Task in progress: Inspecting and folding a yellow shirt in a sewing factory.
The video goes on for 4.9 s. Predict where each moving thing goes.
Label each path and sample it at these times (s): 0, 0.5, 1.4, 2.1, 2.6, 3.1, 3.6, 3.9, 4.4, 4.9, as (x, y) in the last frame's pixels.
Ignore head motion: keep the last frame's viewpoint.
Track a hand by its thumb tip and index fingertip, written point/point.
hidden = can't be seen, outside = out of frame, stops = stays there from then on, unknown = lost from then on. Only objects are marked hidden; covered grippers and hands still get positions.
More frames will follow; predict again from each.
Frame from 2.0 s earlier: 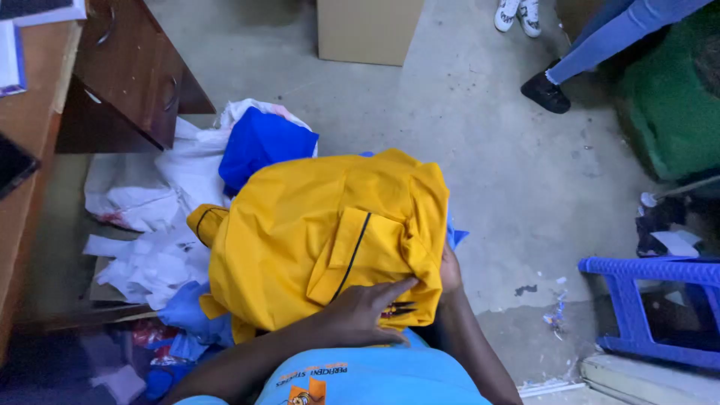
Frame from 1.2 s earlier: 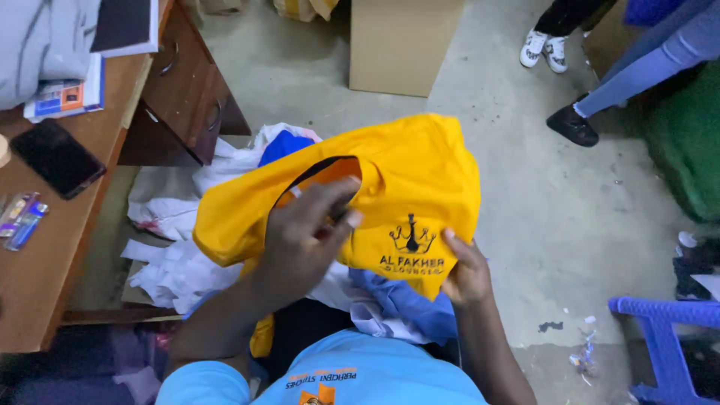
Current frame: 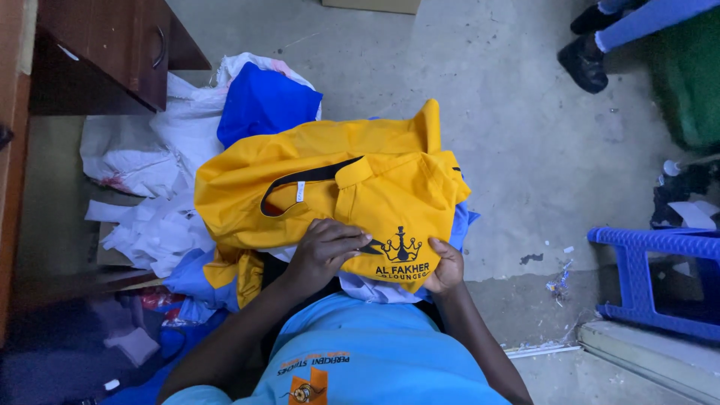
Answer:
small black thread snips: (367, 246) (371, 245) (364, 229) (381, 234) (381, 240) (374, 232) (380, 235) (378, 245) (385, 251) (390, 245)
left hand: (361, 252)/(367, 241) (371, 249)/(371, 244) (364, 235)/(364, 220) (377, 238)/(377, 231) (378, 244)/(380, 234) (371, 238)/(372, 226) (377, 238)/(378, 232) (378, 250)/(381, 234) (381, 255)/(382, 246) (389, 250)/(390, 238)
right hand: (434, 233)/(414, 219) (433, 235)/(412, 224) (424, 245)/(411, 219) (418, 253)/(410, 218) (415, 254)/(407, 219) (414, 255)/(407, 219) (412, 256)/(404, 217) (418, 239)/(411, 216) (412, 228)/(408, 220) (408, 229)/(404, 222)

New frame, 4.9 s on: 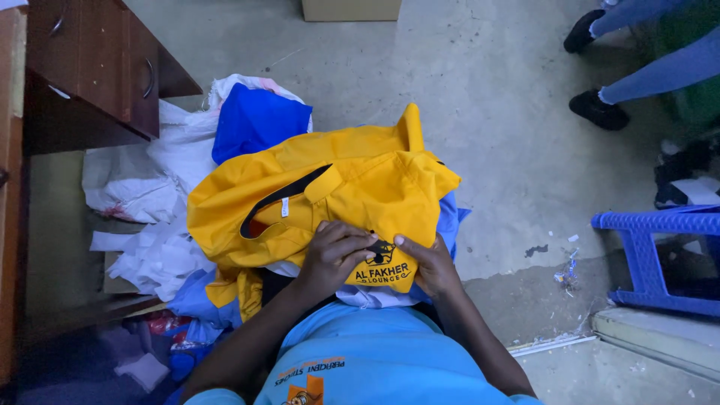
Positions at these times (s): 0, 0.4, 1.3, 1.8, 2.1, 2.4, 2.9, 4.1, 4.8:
small black thread snips: (377, 249) (380, 249) (355, 252) (352, 255) (353, 255) (359, 258) (358, 253) (373, 245) (359, 267)
left hand: (376, 253)/(376, 241) (378, 251)/(381, 245) (355, 259)/(355, 248) (349, 259)/(351, 248) (351, 261)/(352, 250) (356, 261)/(358, 253) (357, 257)/(358, 247) (373, 251)/(372, 245) (360, 272)/(359, 255)
right hand: (391, 231)/(388, 225) (400, 231)/(394, 225) (404, 222)/(391, 216) (407, 218)/(394, 214) (407, 218)/(393, 214) (406, 220)/(392, 216) (405, 222)/(390, 222) (395, 234)/(391, 225) (406, 229)/(392, 225)

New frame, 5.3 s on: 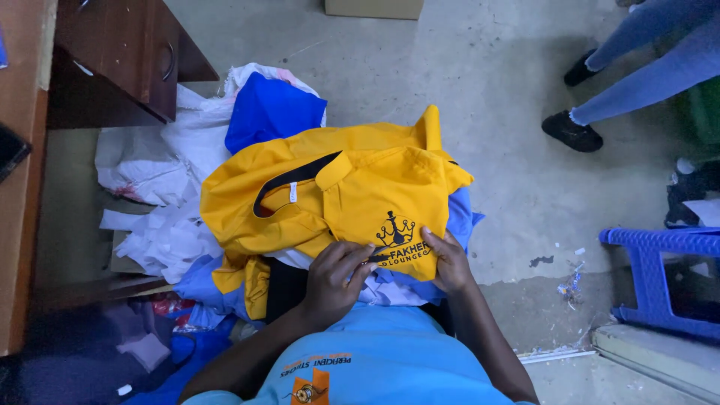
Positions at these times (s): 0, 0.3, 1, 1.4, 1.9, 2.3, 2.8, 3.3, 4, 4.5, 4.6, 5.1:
small black thread snips: (376, 259) (377, 256) (378, 253) (378, 249) (377, 253) (378, 255) (374, 251) (381, 251) (379, 249) (380, 245) (383, 243) (389, 249)
left hand: (374, 263)/(375, 247) (378, 259)/(379, 242) (379, 256)/(380, 242) (377, 251)/(379, 247) (373, 256)/(376, 246) (373, 257)/(378, 249) (371, 251)/(372, 248) (380, 251)/(381, 249) (377, 250)/(381, 246) (381, 247)/(384, 240) (382, 244)/(382, 241) (386, 252)/(391, 241)
right hand: (422, 227)/(409, 220) (425, 223)/(413, 220) (424, 222)/(412, 218) (423, 222)/(412, 221) (422, 215)/(406, 216) (417, 219)/(402, 217) (418, 218)/(405, 216) (414, 222)/(403, 213) (410, 223)/(401, 215) stops

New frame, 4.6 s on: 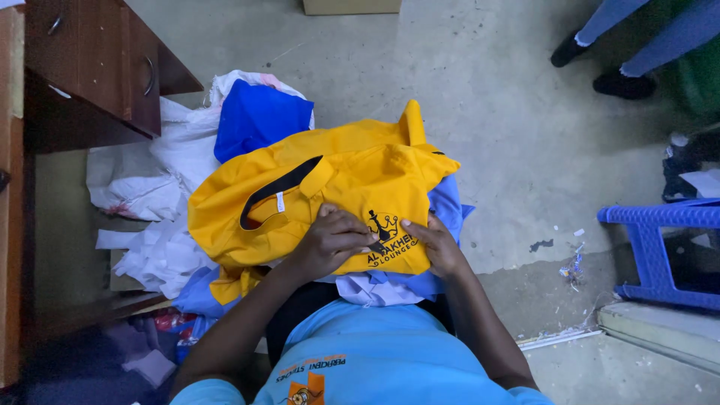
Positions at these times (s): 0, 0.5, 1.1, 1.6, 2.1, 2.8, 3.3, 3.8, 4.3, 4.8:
small black thread snips: (372, 245) (378, 251) (381, 250) (383, 247) (384, 248) (386, 247) (389, 245) (388, 246) (388, 243) (391, 240)
left hand: (371, 247)/(371, 244) (375, 254)/(380, 243) (377, 253)/(381, 244) (380, 250)/(379, 244) (382, 251)/(383, 243) (383, 248)/(382, 245) (386, 246)/(384, 245) (387, 250)/(390, 240) (386, 246)/(389, 235) (390, 244)/(391, 242)

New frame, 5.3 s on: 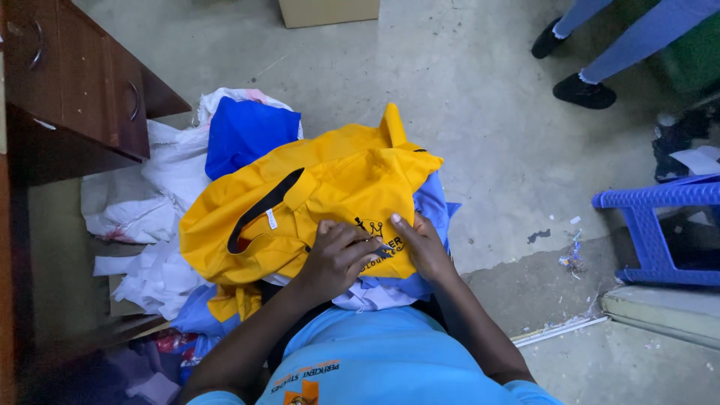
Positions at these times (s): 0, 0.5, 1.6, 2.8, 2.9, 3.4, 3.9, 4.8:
small black thread snips: (380, 252) (381, 254) (384, 271) (391, 263) (391, 263) (387, 259) (375, 246) (373, 249)
left hand: (378, 256)/(381, 244) (379, 255)/(380, 252) (389, 276)/(384, 258) (392, 272)/(390, 266) (391, 270)/(390, 267) (388, 267)/(387, 264) (367, 251)/(375, 238) (371, 253)/(380, 238)
right hand: (387, 213)/(376, 219) (379, 208)/(375, 223) (399, 213)/(379, 225) (396, 200)/(376, 233) (396, 200)/(378, 232) (394, 206)/(383, 242) (382, 208)/(377, 232) (382, 209)/(380, 231)

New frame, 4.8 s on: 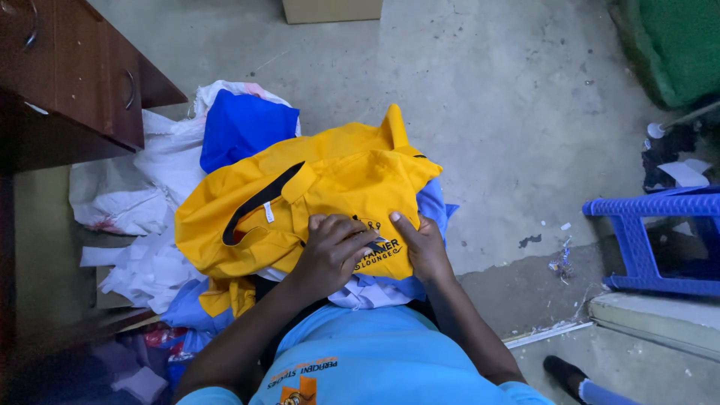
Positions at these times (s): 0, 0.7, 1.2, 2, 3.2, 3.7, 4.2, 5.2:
small black thread snips: (372, 244) (379, 240) (369, 248) (373, 247) (351, 251) (354, 251) (360, 244) (353, 253)
left hand: (370, 248)/(380, 234) (374, 242)/(377, 232) (368, 253)/(374, 239) (370, 250)/(375, 235) (348, 254)/(352, 243) (348, 255)/(353, 247) (355, 248)/(357, 241) (349, 256)/(354, 248)
right hand: (384, 205)/(381, 227) (380, 209)/(379, 227) (393, 200)/(383, 224) (390, 206)/(380, 227) (367, 239)/(363, 220) (366, 234)/(365, 216) (365, 234)/(366, 217) (376, 222)/(366, 229)

